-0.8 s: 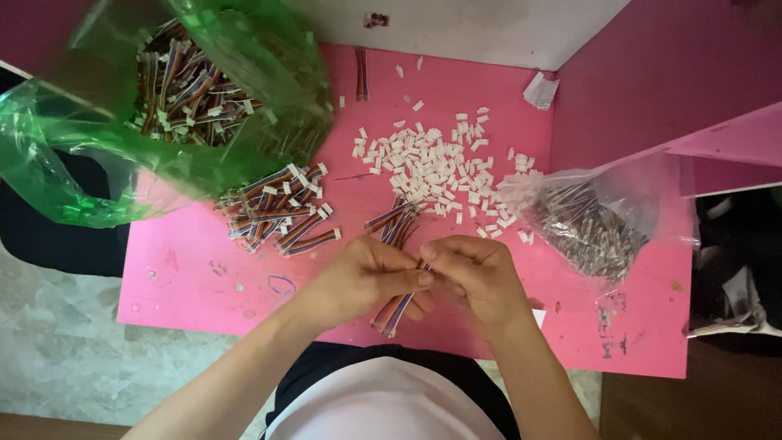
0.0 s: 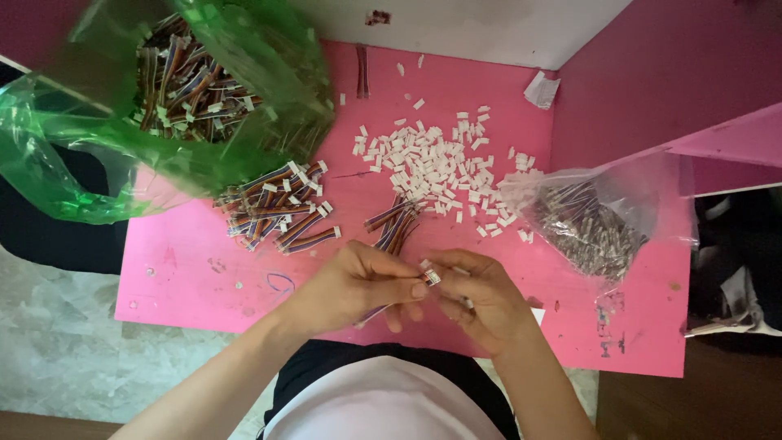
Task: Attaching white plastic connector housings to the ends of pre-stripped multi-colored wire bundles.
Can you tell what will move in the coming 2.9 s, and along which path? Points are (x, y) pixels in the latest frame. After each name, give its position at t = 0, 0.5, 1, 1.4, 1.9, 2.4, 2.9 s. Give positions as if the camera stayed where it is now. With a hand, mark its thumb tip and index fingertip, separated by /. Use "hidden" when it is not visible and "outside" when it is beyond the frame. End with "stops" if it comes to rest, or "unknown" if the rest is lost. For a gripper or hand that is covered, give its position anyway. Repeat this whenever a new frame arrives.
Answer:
multi-colored wire bundle: (391, 301) (377, 300) (374, 295) (374, 292) (375, 291) (378, 273) (395, 281)
small bunch of white connector housings: (468, 301) (484, 305) (482, 304) (477, 294) (469, 280) (463, 279) (478, 279)
left hand: (418, 289)/(427, 295) (413, 292)/(411, 303) (413, 291)/(409, 303) (413, 286)/(407, 296) (412, 289)/(406, 298) (404, 279)/(392, 292) (417, 263)/(418, 283)
right hand: (442, 280)/(429, 257) (447, 282)/(433, 272) (447, 281)/(433, 270) (445, 284)/(433, 273) (444, 285)/(432, 274) (424, 278)/(424, 270) (445, 272)/(439, 261)

